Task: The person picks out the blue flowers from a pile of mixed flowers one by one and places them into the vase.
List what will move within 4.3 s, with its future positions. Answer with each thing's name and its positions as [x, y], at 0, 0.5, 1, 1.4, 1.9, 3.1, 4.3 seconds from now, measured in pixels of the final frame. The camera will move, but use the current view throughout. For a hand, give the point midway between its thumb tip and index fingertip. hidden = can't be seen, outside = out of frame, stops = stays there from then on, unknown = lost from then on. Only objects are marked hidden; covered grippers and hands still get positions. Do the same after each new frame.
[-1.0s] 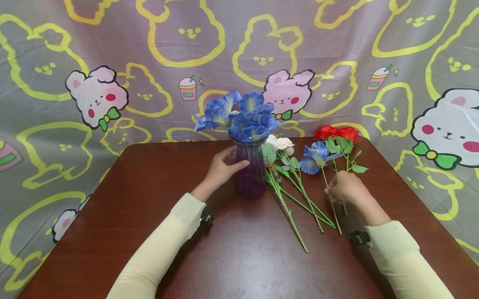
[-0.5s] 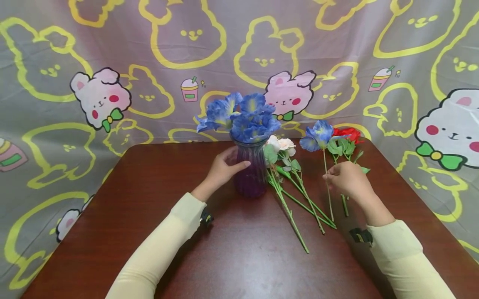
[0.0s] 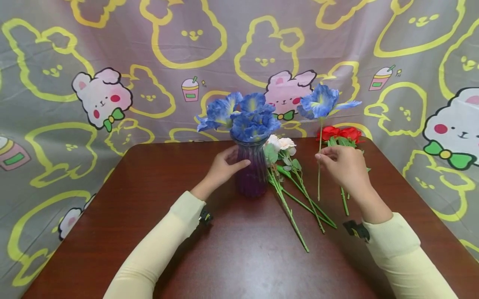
blue artificial flower: [320, 107] [308, 91] [280, 90] [249, 106] [223, 130] [204, 134] [122, 92]
left hand: [244, 153] [243, 152] [228, 151] [229, 151] [231, 147] [217, 146] [153, 100]
right hand: [318, 156] [305, 146] [285, 144] [259, 155] [243, 169] [240, 171] [255, 156]

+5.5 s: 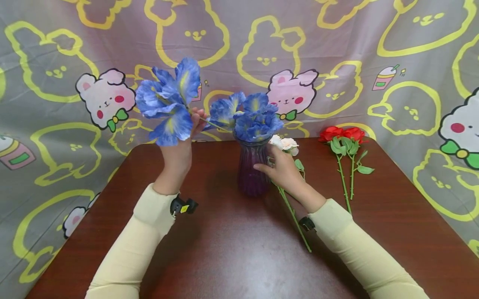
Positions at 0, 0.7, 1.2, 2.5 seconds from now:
blue artificial flower: [175, 105] [203, 110] [214, 112] [221, 118]
left hand: [198, 112] [216, 124] [227, 128] [232, 131]

